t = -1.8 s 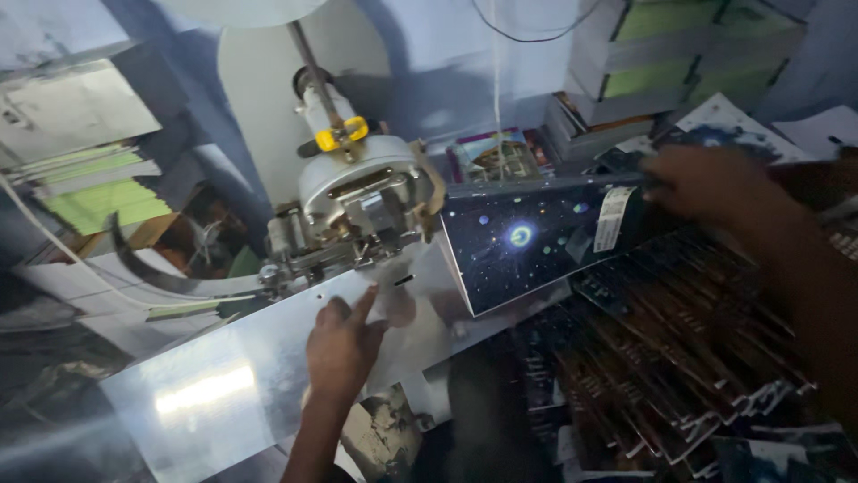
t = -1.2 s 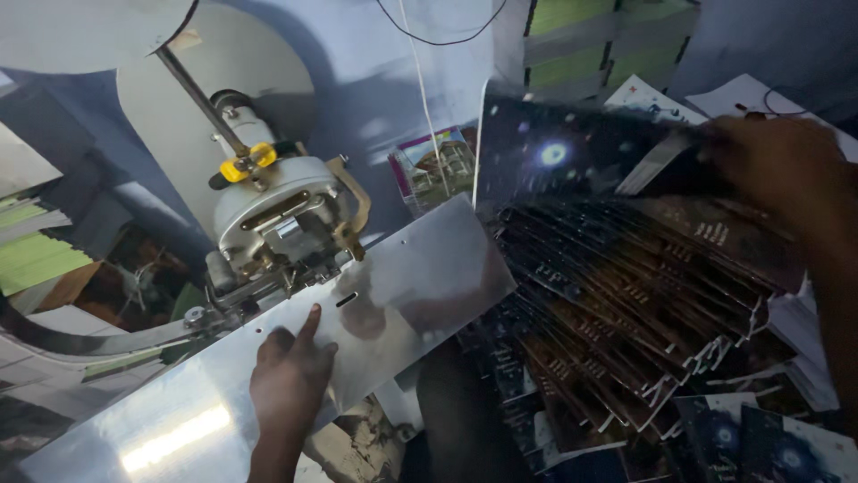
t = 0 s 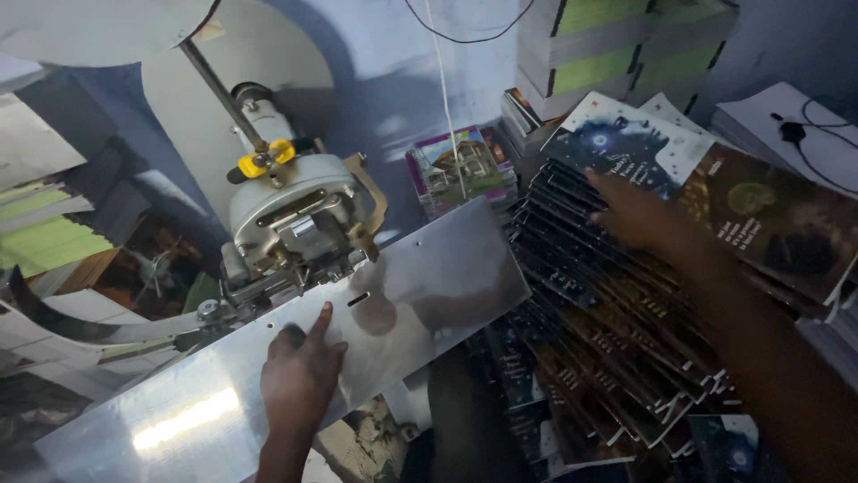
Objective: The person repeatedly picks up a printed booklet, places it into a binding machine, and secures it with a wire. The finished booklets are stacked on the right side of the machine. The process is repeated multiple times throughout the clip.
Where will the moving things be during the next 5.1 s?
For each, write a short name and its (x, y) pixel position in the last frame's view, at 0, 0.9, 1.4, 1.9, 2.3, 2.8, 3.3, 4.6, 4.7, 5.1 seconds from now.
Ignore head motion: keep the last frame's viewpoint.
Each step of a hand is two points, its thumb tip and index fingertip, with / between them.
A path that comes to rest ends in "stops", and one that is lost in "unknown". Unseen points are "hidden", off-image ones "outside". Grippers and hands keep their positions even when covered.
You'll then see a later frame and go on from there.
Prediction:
left hand: (343, 350)/(328, 308) (313, 361)/(310, 327) (263, 371)/(282, 366) (246, 386)/(244, 377) (199, 404)/(222, 398) (202, 426)/(186, 409) outside outside outside outside
right hand: (589, 216)/(586, 169) (436, 273)/(421, 237) (386, 312)/(369, 286) (310, 354)/(281, 335) (251, 359)/(217, 344) (208, 379)/(172, 336) (192, 387)/(171, 342) (198, 392)/(176, 349) stops

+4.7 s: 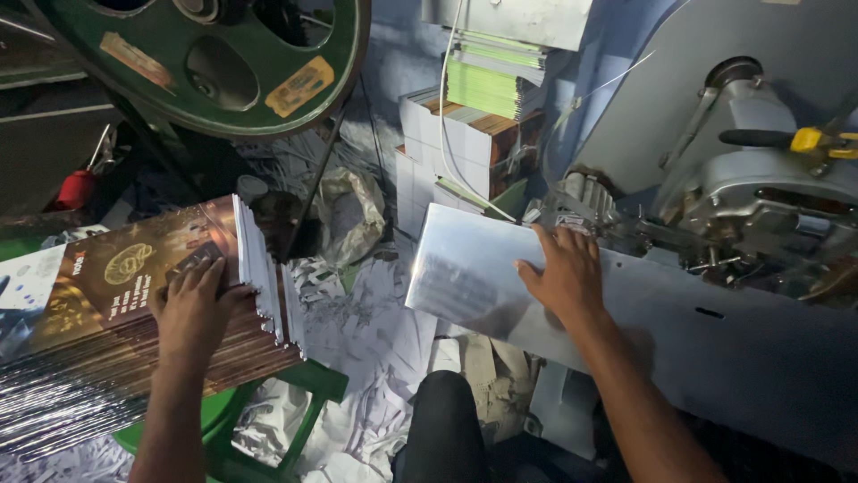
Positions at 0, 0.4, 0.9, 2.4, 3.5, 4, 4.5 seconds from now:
brown and blue printed booklet: (74, 284) (76, 283) (80, 279) (235, 290) (281, 290) stops
left hand: (245, 294)/(219, 261) (235, 289)/(225, 267) (221, 275)/(219, 262) (404, 319)/(389, 309) (398, 228)/(379, 216) (396, 228)/(375, 218) (387, 222)/(361, 213)
right hand: (519, 264)/(537, 225) (518, 264)/(537, 225) (520, 263)/(539, 223) (408, 289)/(400, 273) (458, 291)/(456, 269) (458, 291)/(467, 271) (453, 307)/(445, 293)

